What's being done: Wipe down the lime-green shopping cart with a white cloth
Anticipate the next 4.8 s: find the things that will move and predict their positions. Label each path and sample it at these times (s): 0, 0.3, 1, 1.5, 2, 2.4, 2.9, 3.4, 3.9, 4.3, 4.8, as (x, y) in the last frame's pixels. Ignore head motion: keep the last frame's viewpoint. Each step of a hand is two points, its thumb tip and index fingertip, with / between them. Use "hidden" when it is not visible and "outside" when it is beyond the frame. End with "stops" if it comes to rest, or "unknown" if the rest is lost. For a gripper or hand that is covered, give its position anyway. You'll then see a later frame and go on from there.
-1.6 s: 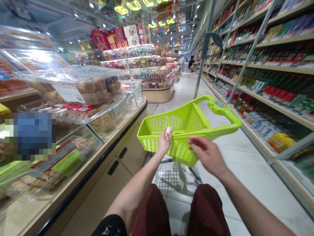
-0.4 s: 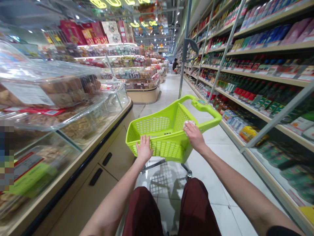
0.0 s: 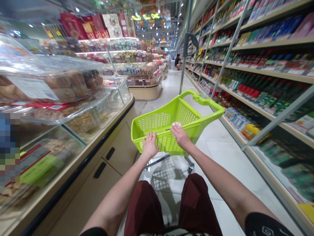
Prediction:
lime-green shopping cart: (173, 126) (171, 125) (170, 123) (170, 122) (172, 121) (175, 121) (177, 120) stops
white cloth: (177, 125) (190, 118) (170, 125) (172, 126) (172, 129) (172, 136) (187, 133) (177, 136) (175, 137) (182, 136) (179, 138)
left hand: (157, 146)/(155, 134) (152, 148)/(149, 135) (151, 150)/(147, 137) (149, 152)/(146, 139) (154, 153)/(154, 140) (160, 152)/(162, 140) (163, 149)/(166, 138) (165, 150)/(167, 138) (167, 152)/(168, 139) (162, 150)/(165, 136) (158, 149)/(162, 135)
right hand: (177, 134)/(172, 129) (190, 127)/(186, 122) (173, 133)/(168, 128) (174, 134)/(169, 129) (174, 138)/(169, 133) (173, 145)/(167, 140) (188, 140)/(182, 135) (179, 145)/(174, 140) (177, 146)/(172, 140) (182, 145)/(177, 139) (179, 146)/(174, 142)

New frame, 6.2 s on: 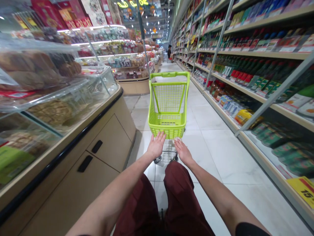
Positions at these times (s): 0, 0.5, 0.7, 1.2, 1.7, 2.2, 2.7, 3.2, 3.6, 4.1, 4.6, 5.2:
lime-green shopping cart: (168, 107) (168, 107) (168, 107) (167, 107) (167, 107) (167, 107) (166, 105) (164, 109) (163, 109) (158, 107) (156, 108) (156, 110)
white cloth: (177, 140) (177, 137) (176, 134) (168, 136) (161, 137) (156, 137) (173, 121) (181, 122) (169, 125) (180, 122) (182, 121) (182, 118)
left hand: (160, 145)/(165, 135) (164, 147)/(169, 137) (162, 146)/(167, 136) (152, 148)/(157, 137) (146, 147)/(151, 136) (141, 143)/(145, 132) (147, 133)/(151, 124) (155, 136)/(159, 129) (157, 134)/(163, 125) (164, 129)/(170, 120) (167, 130)/(171, 119) (159, 127)/(163, 116)
right hand: (177, 147)/(172, 143) (178, 145)/(173, 140) (178, 143)/(173, 138) (169, 144)/(164, 140) (161, 144)/(156, 140) (156, 143)/(151, 140) (175, 130)/(170, 124) (183, 129)/(177, 123) (175, 135)/(167, 128) (183, 134)/(176, 126) (184, 131)/(178, 124) (185, 129)/(178, 121)

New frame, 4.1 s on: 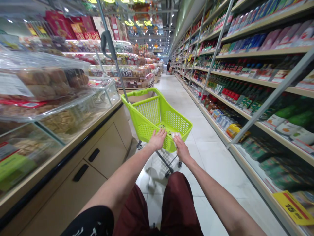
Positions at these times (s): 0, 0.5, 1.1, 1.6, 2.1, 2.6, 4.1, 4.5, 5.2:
lime-green shopping cart: (156, 121) (154, 122) (154, 123) (156, 125) (161, 126) (161, 127) (159, 126) stops
white cloth: (175, 136) (177, 135) (177, 132) (170, 129) (166, 127) (161, 125) (173, 127) (179, 129) (175, 129)
left hand: (161, 142)/(166, 133) (163, 143)/(167, 133) (156, 139)/(160, 129) (150, 137)/(154, 126) (148, 136)/(151, 125) (140, 132)/(144, 123) (150, 135)/(153, 126) (158, 137)/(162, 129) (159, 139)/(163, 130)
right hand: (178, 146)/(172, 139) (178, 144)/(173, 137) (179, 142)/(174, 135) (173, 139)/(167, 131) (168, 136)/(163, 128) (162, 134)/(158, 126) (175, 136)/(170, 129) (180, 139)/(176, 131) (179, 140)/(173, 131)

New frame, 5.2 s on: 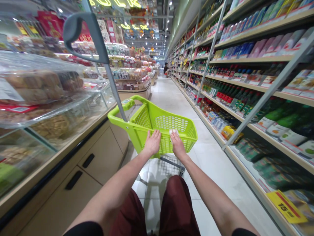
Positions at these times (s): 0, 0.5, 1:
lime-green shopping cart: (156, 128) (155, 130) (150, 135)
white cloth: (173, 132) (154, 128) (100, 80)
left hand: (157, 142)/(160, 133) (133, 140)/(135, 128) (115, 133)/(113, 119)
right hand: (176, 143)/(171, 134) (156, 137)/(150, 130) (110, 97)/(99, 91)

